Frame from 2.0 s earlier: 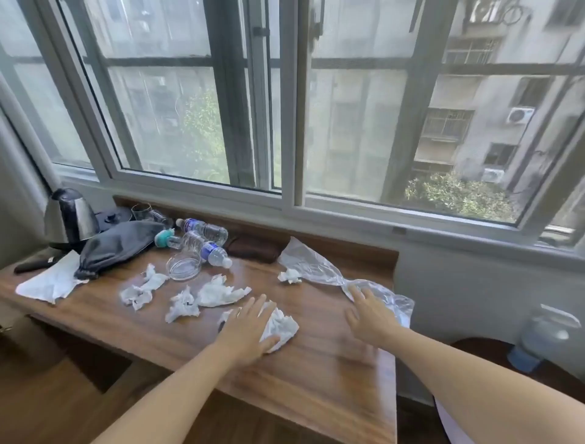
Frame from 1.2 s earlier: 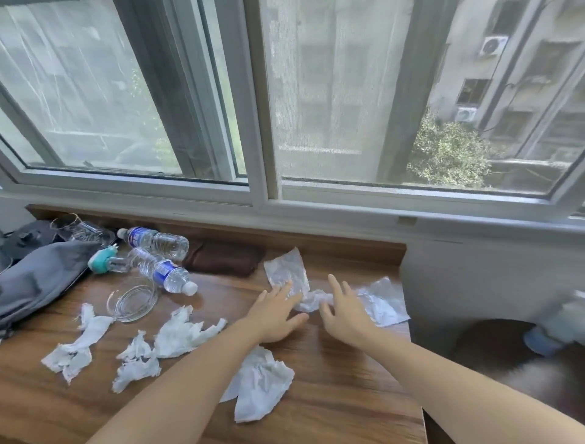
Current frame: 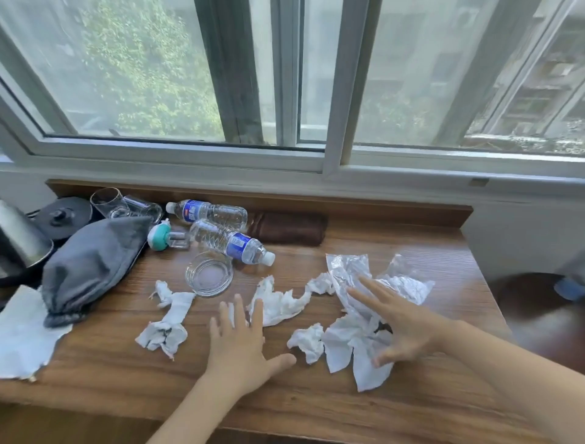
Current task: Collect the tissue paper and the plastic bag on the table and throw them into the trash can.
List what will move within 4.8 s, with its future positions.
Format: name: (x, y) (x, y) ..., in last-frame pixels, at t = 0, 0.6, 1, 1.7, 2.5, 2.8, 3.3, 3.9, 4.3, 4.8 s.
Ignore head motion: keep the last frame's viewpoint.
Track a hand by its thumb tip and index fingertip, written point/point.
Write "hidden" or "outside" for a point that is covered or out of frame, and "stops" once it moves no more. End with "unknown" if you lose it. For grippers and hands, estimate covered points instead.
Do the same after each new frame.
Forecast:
clear plastic bag: (375, 282) (358, 274) (357, 276) (362, 270) (335, 279) (340, 277) (327, 274) (458, 256) outside outside
bunch of crumpled white tissues: (343, 343) (324, 333) (302, 329) (312, 327) (314, 316) (311, 322) (308, 300) (449, 286) outside outside
left hand: (297, 354)/(257, 294) (337, 363)/(316, 295) (285, 348)/(280, 273) (290, 360)/(271, 285) (309, 335)/(308, 281) (305, 350)/(306, 291) (313, 323)/(310, 274) (441, 314)/(461, 258) outside outside
right hand: (370, 365)/(351, 287) (329, 353)/(316, 280) (322, 343)/(319, 302) (349, 354)/(332, 280) (317, 335)/(308, 287) (320, 350)/(308, 291) (315, 315)/(310, 273) (443, 301)/(459, 253) outside outside

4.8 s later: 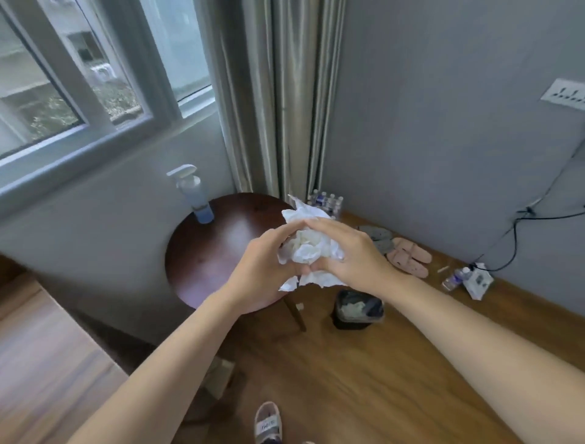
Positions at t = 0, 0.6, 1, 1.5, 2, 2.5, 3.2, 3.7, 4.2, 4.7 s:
clear plastic bag: (306, 215) (377, 189) (384, 215) (379, 249) (361, 287) (361, 299) hidden hidden hidden hidden
bunch of crumpled white tissues: (309, 249) (378, 211) (388, 232) (383, 262) (365, 298) (359, 307) (365, 296) (365, 296) hidden hidden
left hand: (308, 268)/(310, 223) (375, 224)/(377, 195) (385, 243)/(384, 221) (384, 272)/(379, 252) (364, 303)/(361, 291) (354, 309)/(355, 300) (366, 268)/(360, 259) (353, 220)/(330, 210) (302, 250)/(258, 258) outside
right hand: (309, 263)/(306, 219) (377, 225)/(381, 196) (389, 243)/(388, 223) (387, 271)/(381, 253) (365, 304)/(364, 294) (363, 310)/(360, 302) (374, 272)/(369, 262) (365, 226)/(357, 211) (307, 233)/(283, 213) (107, 427)/(59, 392)

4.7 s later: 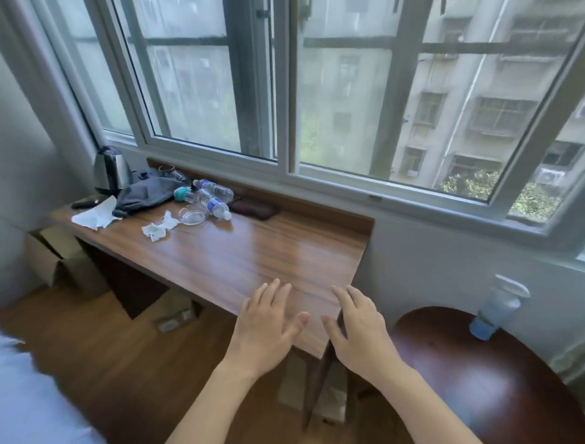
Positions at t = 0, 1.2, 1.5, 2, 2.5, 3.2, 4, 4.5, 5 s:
torn white tissue strip: (160, 226) (160, 226) (160, 226) (154, 231) (151, 229) (171, 229) (169, 223) (169, 220) (174, 231)
large white tissue sheet: (96, 215) (96, 215) (96, 215) (98, 210) (108, 217) (150, 226) (145, 224) stops
left hand: (306, 313)/(288, 281) (128, 213)/(120, 209) (118, 215)/(110, 210) (92, 215)/(104, 204) (104, 214)/(111, 209) (142, 224)/(146, 224) (120, 198)/(113, 199) (118, 185)/(114, 183) (123, 202)/(115, 187)
right hand: (325, 314)/(334, 283) (160, 222)/(162, 209) (149, 230)/(154, 214) (152, 233)/(151, 220) (150, 234)/(144, 224) (166, 232)/(161, 225) (164, 234)/(161, 222) (156, 231)/(162, 220) (166, 234)/(170, 224)

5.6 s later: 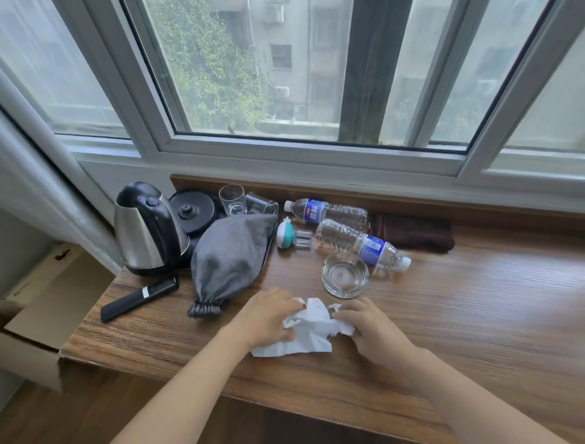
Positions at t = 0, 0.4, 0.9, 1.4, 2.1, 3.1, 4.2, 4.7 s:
torn white tissue strip: (342, 322) (364, 328) (480, 335) outside outside outside outside hidden
large white tissue sheet: (302, 331) (326, 326) (439, 334) outside outside outside outside hidden
left hand: (294, 331)/(304, 302) (307, 321)/(335, 286) (442, 327)/(431, 327) outside outside outside outside outside
right hand: (357, 330)/(332, 322) (369, 338)/(347, 326) (476, 342)/(461, 323) outside outside outside outside outside

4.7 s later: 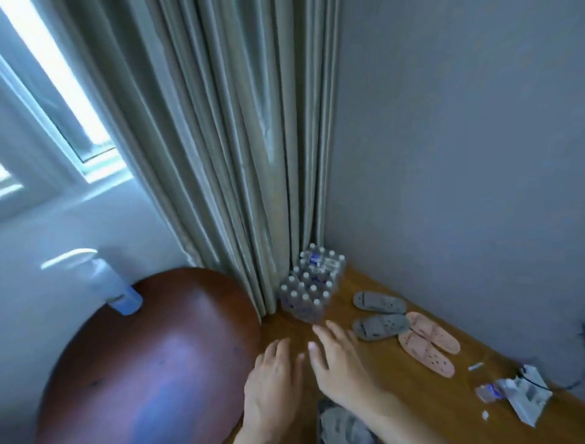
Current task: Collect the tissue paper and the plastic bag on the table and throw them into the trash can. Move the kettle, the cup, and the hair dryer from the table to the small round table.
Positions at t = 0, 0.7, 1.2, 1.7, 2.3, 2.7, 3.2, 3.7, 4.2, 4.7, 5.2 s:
left hand: (300, 348)/(290, 330) outside unknown
right hand: (311, 339)/(312, 322) outside/(12, 310) unknown

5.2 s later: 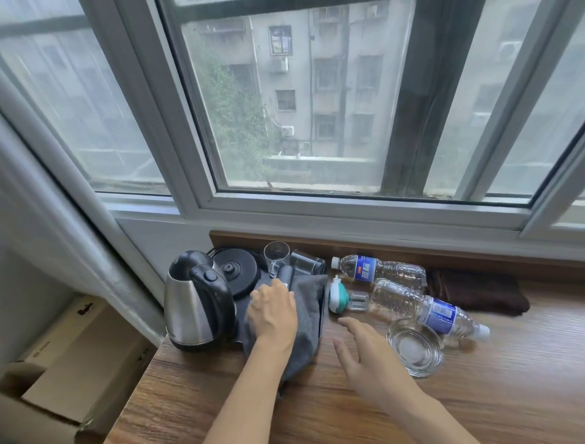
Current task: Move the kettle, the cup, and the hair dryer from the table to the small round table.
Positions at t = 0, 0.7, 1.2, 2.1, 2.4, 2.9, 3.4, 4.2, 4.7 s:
slim black case with white label: (283, 279) (280, 299) stops
steel electric kettle: (198, 302) (198, 302) (199, 302) (215, 308) (210, 307) (203, 303) (215, 255) (220, 254) (227, 253)
left hand: (291, 287)/(275, 285) (144, 331)/(142, 327) (163, 266)/(192, 268) (195, 326)/(196, 287) (190, 323)/(193, 276) (196, 315)/(191, 275) (218, 269)/(198, 239) (223, 262)/(206, 238) (235, 269)/(214, 237)
right hand: (336, 336)/(339, 312) (312, 311)/(321, 297) (288, 286)/(304, 266) (278, 291)/(297, 274) (288, 290)/(300, 275) stops

